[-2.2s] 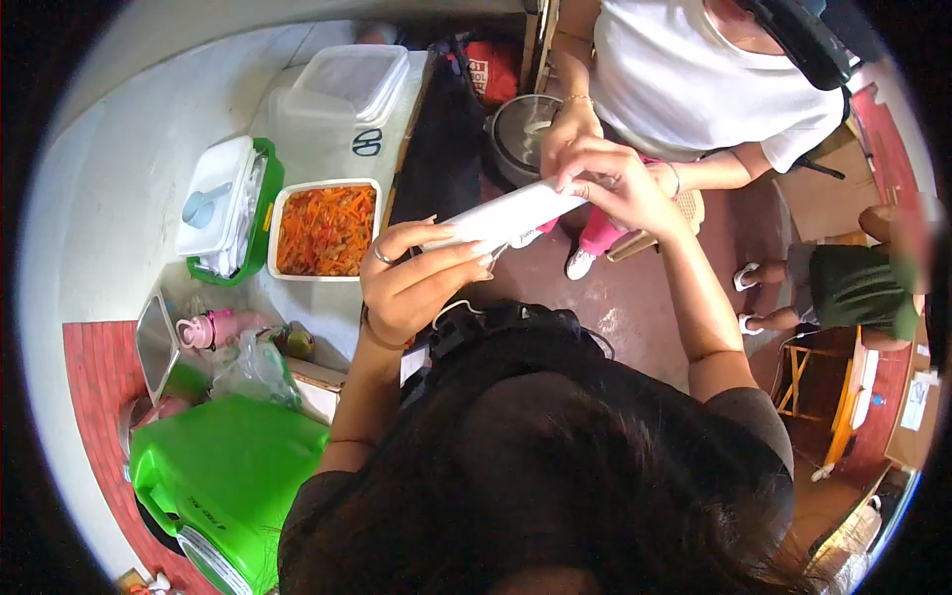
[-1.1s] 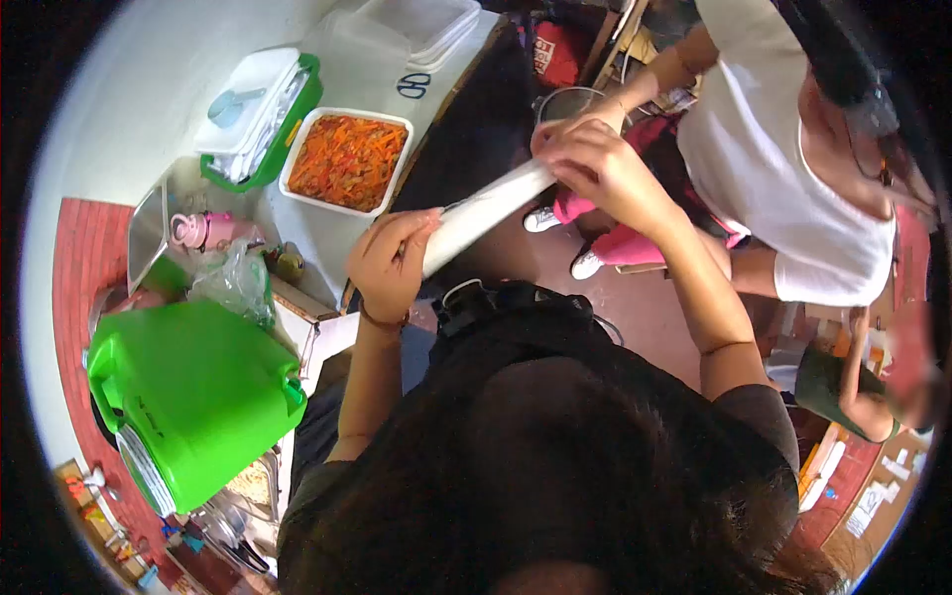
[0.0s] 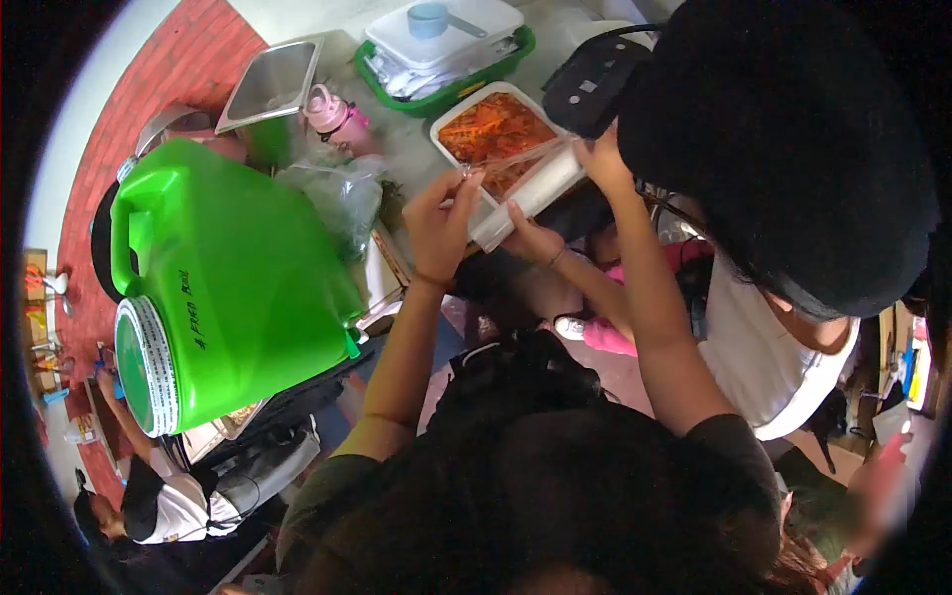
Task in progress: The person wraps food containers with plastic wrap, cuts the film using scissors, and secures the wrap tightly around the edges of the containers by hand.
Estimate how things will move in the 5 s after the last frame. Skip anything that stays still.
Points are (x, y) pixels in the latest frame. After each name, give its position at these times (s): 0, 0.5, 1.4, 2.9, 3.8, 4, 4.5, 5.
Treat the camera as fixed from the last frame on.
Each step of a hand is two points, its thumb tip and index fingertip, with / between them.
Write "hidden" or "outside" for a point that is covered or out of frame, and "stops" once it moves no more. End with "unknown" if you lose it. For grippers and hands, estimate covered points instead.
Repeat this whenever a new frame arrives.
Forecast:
roll of clear plastic wrap: (530, 196) (522, 185) (544, 179) (541, 166) (552, 178) (564, 190) (547, 178) (557, 191)
left hand: (476, 185)/(472, 177) (445, 162)/(446, 158) (417, 152)/(422, 152) (419, 115)/(422, 118) (414, 109)/(415, 113) (422, 110)/(425, 113) (402, 101)/(402, 104) (416, 118)/(418, 123)
right hand: (580, 125)/(597, 104) (579, 105)/(574, 99) (591, 74)/(593, 66) (556, 45)/(557, 53) (545, 39)/(546, 45) (549, 41)/(551, 47) (525, 31)/(527, 38) (513, 59)/(515, 64)

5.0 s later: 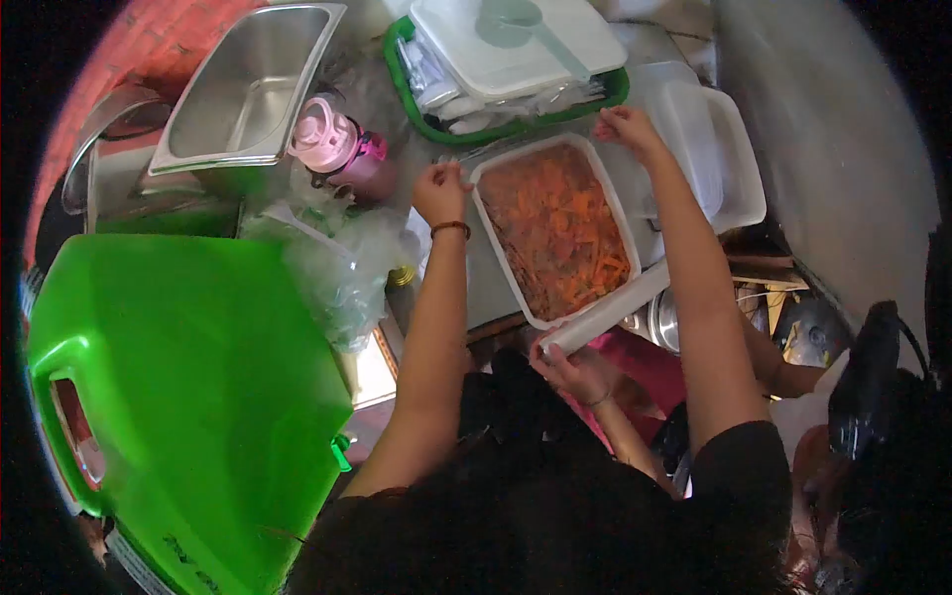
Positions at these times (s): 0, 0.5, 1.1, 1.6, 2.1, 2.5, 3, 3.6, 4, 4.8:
left hand: (454, 162)/(455, 169) (447, 161)/(445, 163) (448, 178)/(449, 173) (461, 181)/(468, 174) (466, 173)/(470, 177) (476, 172)/(476, 180) (467, 174)/(477, 176) (467, 192)/(466, 185) (471, 195)/(470, 186) (476, 166)/(481, 175)
right hand: (599, 111)/(597, 116) (586, 123)/(583, 118) (581, 130)/(578, 127) (580, 132)/(575, 122) (577, 139)/(571, 134) (574, 134)/(568, 135) (588, 141)/(579, 138) (590, 140)/(585, 139) (586, 141)/(579, 141) (571, 130)/(570, 124)

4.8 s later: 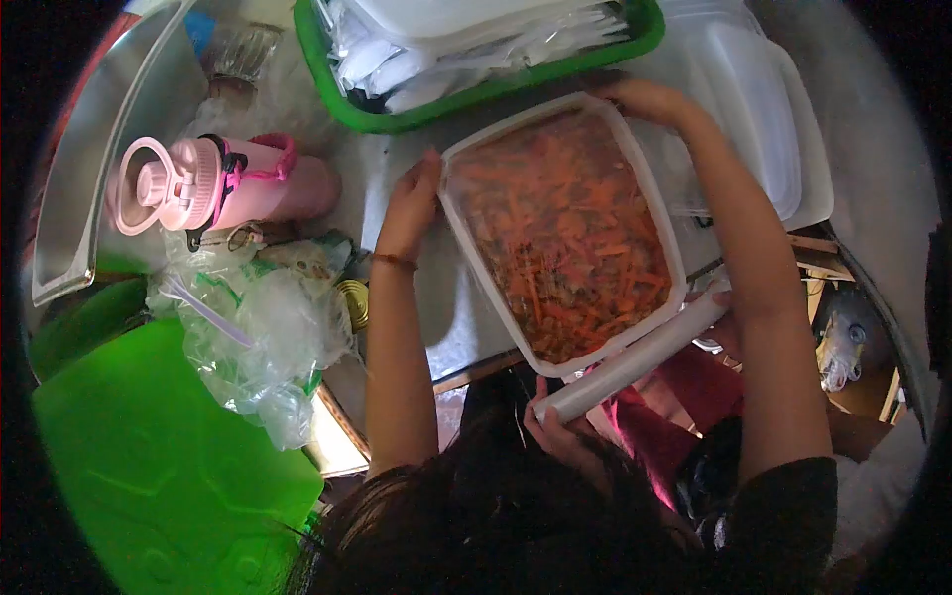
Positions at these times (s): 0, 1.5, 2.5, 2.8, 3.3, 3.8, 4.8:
roll of clear plastic wrap: (637, 358) (641, 361) (637, 369) (632, 375) (632, 377) (631, 368) (624, 376)
dark blue-handled scissors: (704, 220) (704, 220) (704, 220) (704, 220) (704, 220) (707, 203) (748, 360)
left hand: (438, 155)/(452, 164) (488, 121)/(481, 116) (470, 122)/(454, 156) (447, 161)/(446, 177) (440, 163)/(453, 171) (440, 164)/(447, 165) (543, 405)/(550, 384)
right hand: (585, 87)/(582, 78) (546, 96)/(534, 84) (595, 94)/(593, 107) (611, 100)/(605, 104) (723, 223)/(722, 211) (729, 233)/(723, 209) (751, 354)/(756, 357)

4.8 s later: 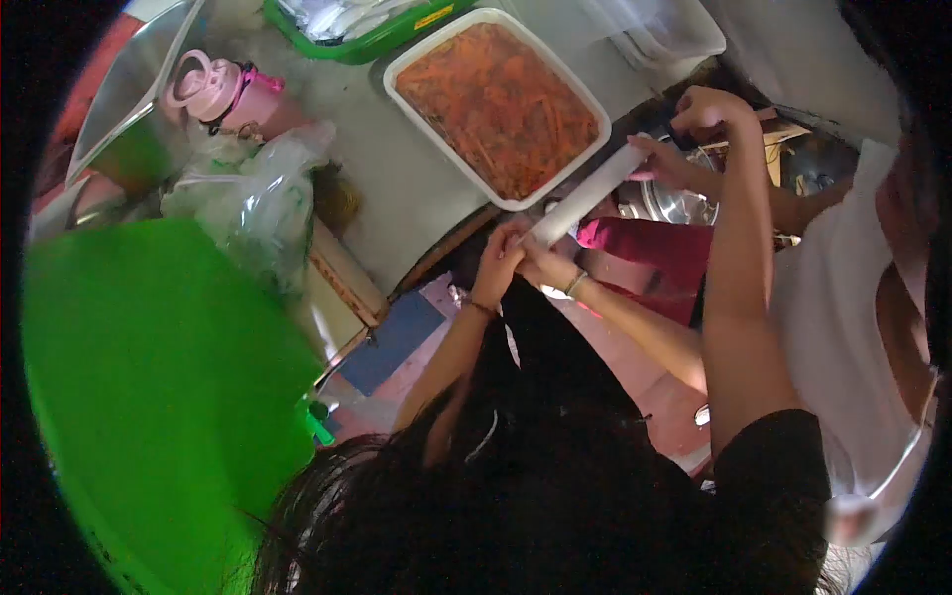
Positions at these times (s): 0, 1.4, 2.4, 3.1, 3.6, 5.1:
roll of clear plastic wrap: (585, 196) (609, 230) (610, 230) (608, 233) (613, 232) (527, 269)
dark blue-handled scissors: (680, 134) (489, 308) (512, 279) (548, 237) (583, 207) (568, 293)
left hand: (523, 246)/(522, 226) (505, 237)/(511, 233) (529, 266)/(537, 252) (544, 280)/(551, 276) (549, 285)/(556, 291) (529, 237)/(529, 244)
right hand: (679, 128)/(687, 132) (473, 310)/(476, 304) (528, 277)/(526, 256) (562, 242)/(553, 223) (595, 196)/(585, 188) (540, 298)/(567, 278)

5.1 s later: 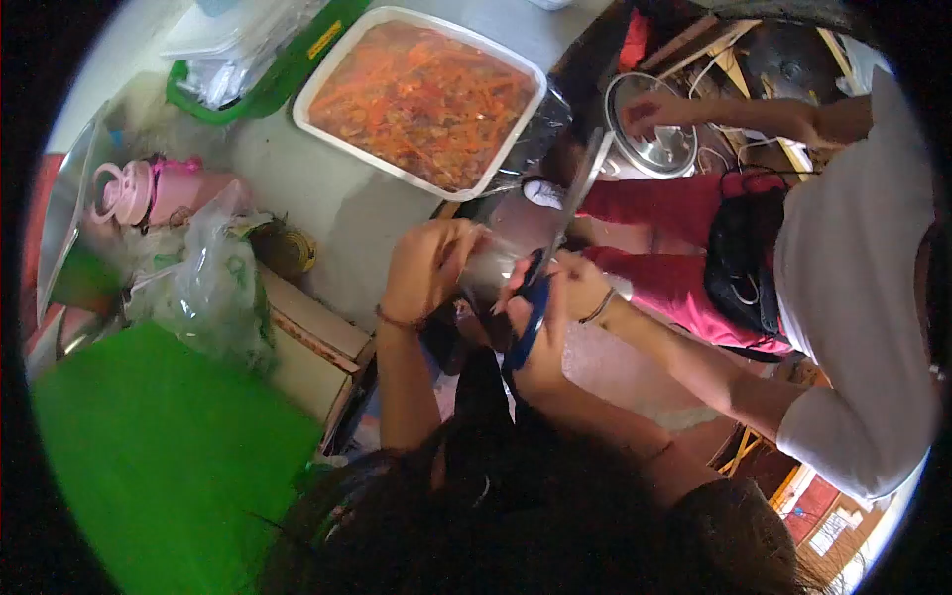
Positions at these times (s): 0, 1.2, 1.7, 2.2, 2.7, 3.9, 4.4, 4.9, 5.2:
roll of clear plastic wrap: (488, 268) (318, 339) (291, 237) (328, 175) stops
dark blue-handled scissors: (538, 283) (548, 32) (512, 32) stops
left hand: (475, 232)/(482, 239) (269, 411)/(283, 389) (295, 316)/(288, 293) (340, 234)/(327, 221) (358, 181)/(328, 170) (389, 179)/(396, 183) (390, 175)/(402, 178) (393, 178)/(407, 185) (393, 187)/(403, 193)
right hand: (504, 299)/(529, 266) (556, 23)/(564, 17) (521, 24)/(525, 21) (403, 114)/(399, 103) (380, 124)/(380, 110) (475, 236)/(482, 205) (458, 213)/(459, 199) (461, 205)/(478, 187) (445, 205)/(456, 180)

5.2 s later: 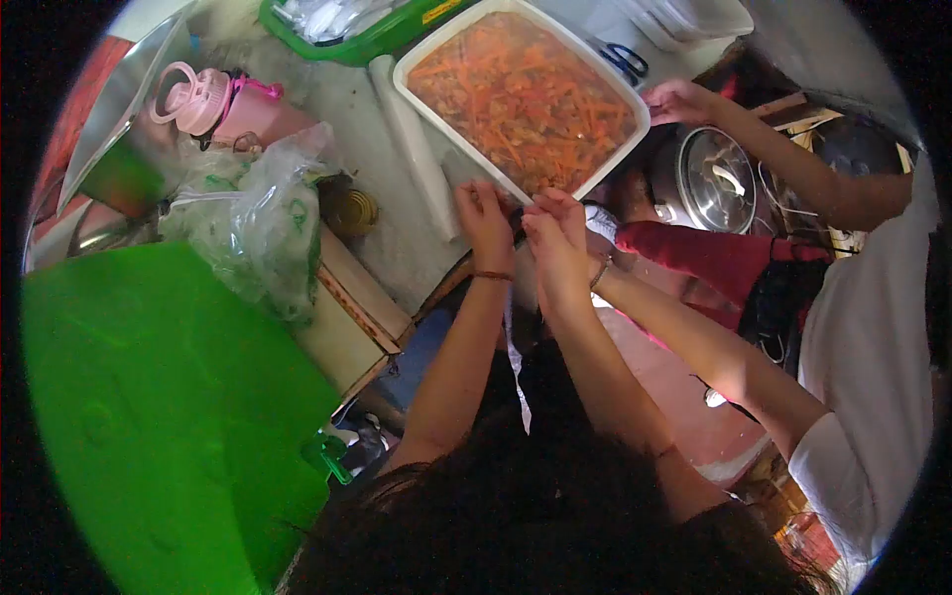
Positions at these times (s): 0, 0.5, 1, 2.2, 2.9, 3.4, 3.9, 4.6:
left hand: (480, 180)/(488, 188) (499, 174)/(490, 174) (491, 177)/(488, 172) (436, 129)/(453, 137) (401, 92)/(402, 100) (396, 88)/(399, 100) (393, 87)/(400, 99) (389, 91)/(389, 99)
right hand: (533, 215)/(548, 193) (480, 141)/(477, 130) (395, 92)/(391, 86) (549, 19)/(553, 31) (551, 19)/(554, 17) (440, 129)/(430, 110) (432, 126)/(432, 118) (425, 132)/(427, 129)

